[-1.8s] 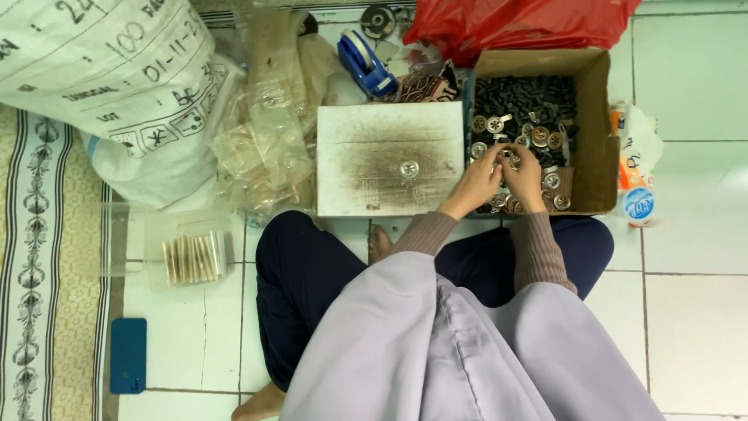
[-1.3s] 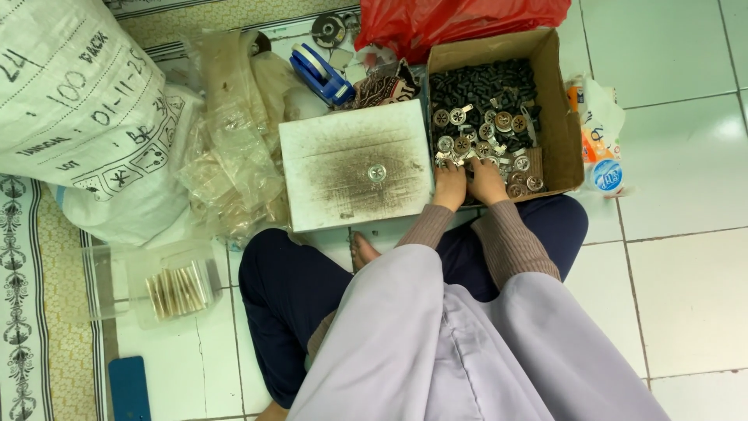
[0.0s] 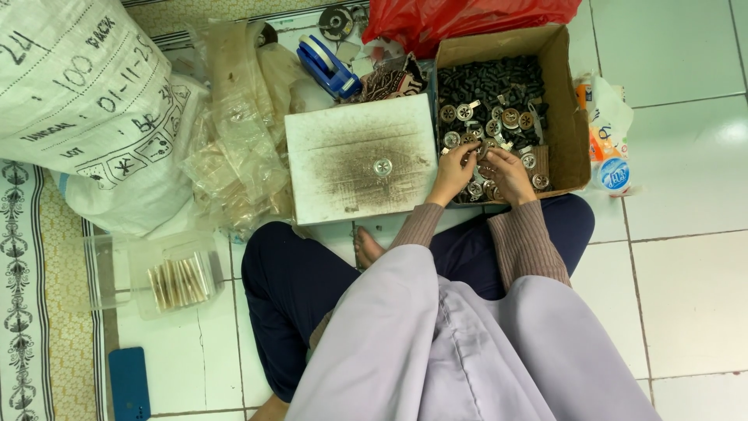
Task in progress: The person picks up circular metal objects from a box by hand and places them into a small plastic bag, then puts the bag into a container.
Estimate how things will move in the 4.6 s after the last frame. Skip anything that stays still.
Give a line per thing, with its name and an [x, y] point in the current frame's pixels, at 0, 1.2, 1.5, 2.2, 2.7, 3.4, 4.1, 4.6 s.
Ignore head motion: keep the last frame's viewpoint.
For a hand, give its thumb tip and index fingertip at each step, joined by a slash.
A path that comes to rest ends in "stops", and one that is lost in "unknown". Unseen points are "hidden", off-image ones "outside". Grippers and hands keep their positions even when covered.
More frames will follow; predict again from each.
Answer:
round silver metal disc with tab: [482, 150] [479, 154] [459, 146] [385, 165] stops
left hand: [475, 150]/[479, 142] [478, 159]/[481, 143] [455, 150]/[457, 140] [379, 172]/[375, 157] [374, 165]/[371, 153] [470, 190]/[472, 164] [473, 162]/[473, 150] [477, 149]/[477, 147]
right hand: [487, 153]/[484, 150] [484, 151]/[481, 148] [462, 145]/[463, 140] [393, 163]/[390, 159] [405, 156]/[401, 146] [474, 180]/[479, 154] [477, 157]/[477, 154] [494, 150]/[491, 150]

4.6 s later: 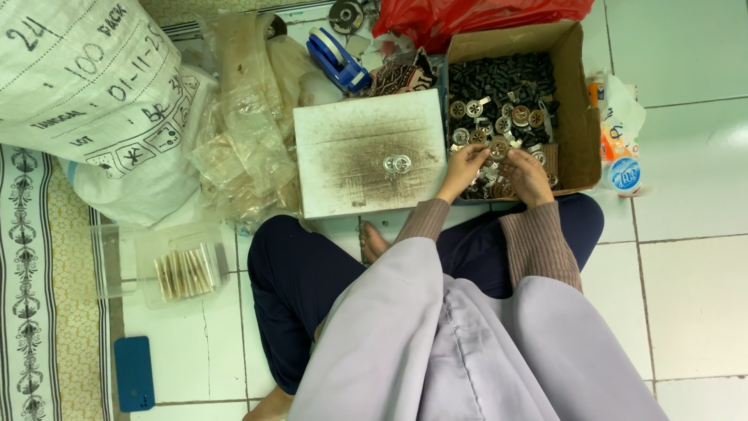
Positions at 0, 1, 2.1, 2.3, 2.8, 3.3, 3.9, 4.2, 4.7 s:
round silver metal disc with tab: [498, 150] [489, 152] [408, 157] stops
left hand: [487, 149]/[487, 146] [487, 158]/[487, 153] [388, 161]/[382, 147] [422, 140]/[423, 125] [467, 177]/[471, 157] [467, 171]/[471, 167] [470, 146]/[470, 141] [488, 150]/[484, 143] [481, 145]/[483, 145]
right hand: [505, 151]/[503, 150] [491, 152]/[488, 150] [429, 145]/[436, 127] [482, 137]/[484, 128] [469, 174]/[483, 159] [481, 177]/[481, 164] [499, 153]/[503, 140] [495, 154]/[503, 135] [486, 146]/[487, 144]

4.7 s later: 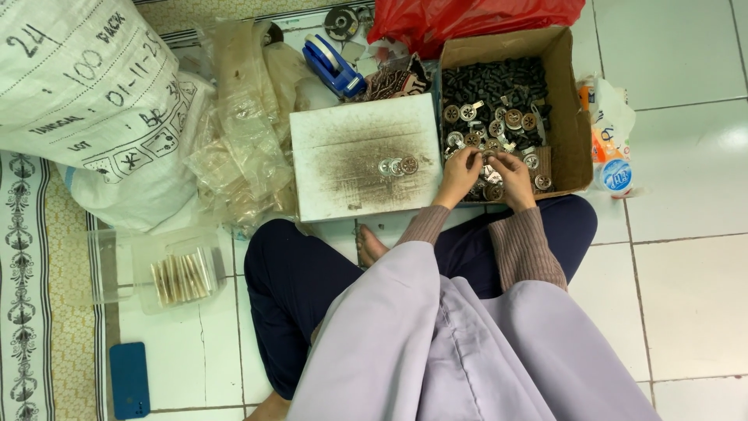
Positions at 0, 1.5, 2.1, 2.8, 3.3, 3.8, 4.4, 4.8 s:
round silver metal disc with tab: [487, 153] [412, 162] stops
left hand: [480, 154]/[482, 154] [396, 171]/[388, 157] [489, 172]/[496, 154] [465, 185]/[467, 180] [467, 190]/[465, 181] [485, 180]/[485, 159] [476, 152]/[468, 140] [478, 152]/[476, 145]
right hand: [485, 155]/[486, 153] [411, 173]/[411, 165] [483, 168]/[491, 165] [474, 180]/[475, 172] [478, 186]/[484, 183] [483, 160]/[485, 158] [488, 158]/[491, 139] [483, 154]/[482, 148]

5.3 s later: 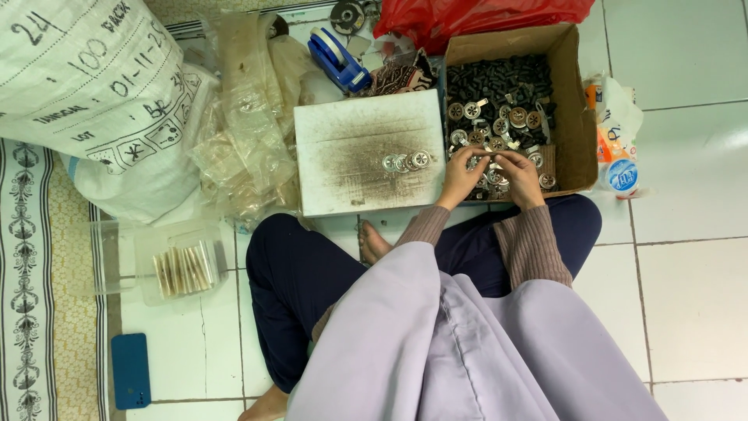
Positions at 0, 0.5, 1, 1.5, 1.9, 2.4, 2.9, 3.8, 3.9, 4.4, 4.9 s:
round silver metal disc with tab: [489, 153] [476, 163] [449, 160] [428, 158] stops
round silver metal disc with tab: hidden hidden hidden hidden hidden hidden hidden [488, 153] [488, 154] [484, 150] [450, 147]
left hand: [487, 156]/[487, 152] [468, 156]/[470, 154] [406, 163]/[401, 151] [403, 170]/[398, 155] [402, 168]/[395, 153] [483, 168]/[489, 149] [468, 181]/[469, 174] [484, 159]/[483, 150] [483, 158]/[483, 151] [478, 157]/[479, 150] [442, 151]/[443, 143]
right hand: [494, 154]/[492, 150] [482, 158]/[479, 156] [439, 154]/[436, 150] [428, 167]/[425, 162] [434, 163]/[435, 153] [484, 170]/[491, 158] [476, 180]/[484, 161] [493, 155]/[499, 146] [491, 155]/[497, 146] [492, 154]/[493, 140] [454, 152]/[454, 142]

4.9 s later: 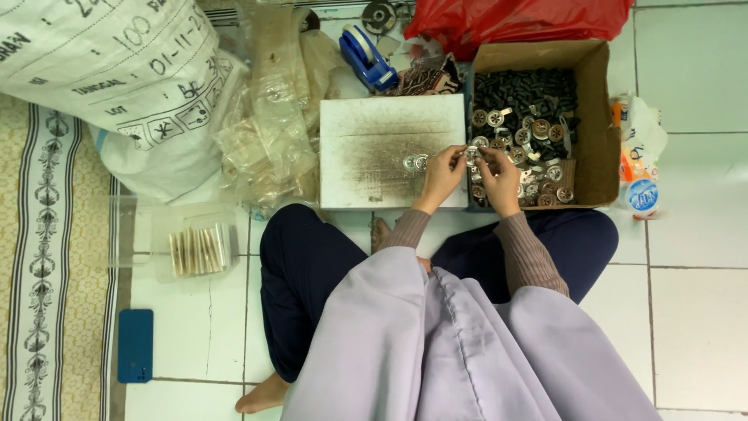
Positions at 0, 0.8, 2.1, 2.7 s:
round silver metal disc with tab: [472, 153] [408, 157] stops
left hand: [466, 155]/[468, 148] [399, 153]/[395, 150] [447, 154]/[441, 140] [495, 184]/[493, 183]
right hand: [479, 157]/[480, 147] [416, 158]/[410, 151] [494, 153]/[497, 139] [499, 192]/[500, 174]

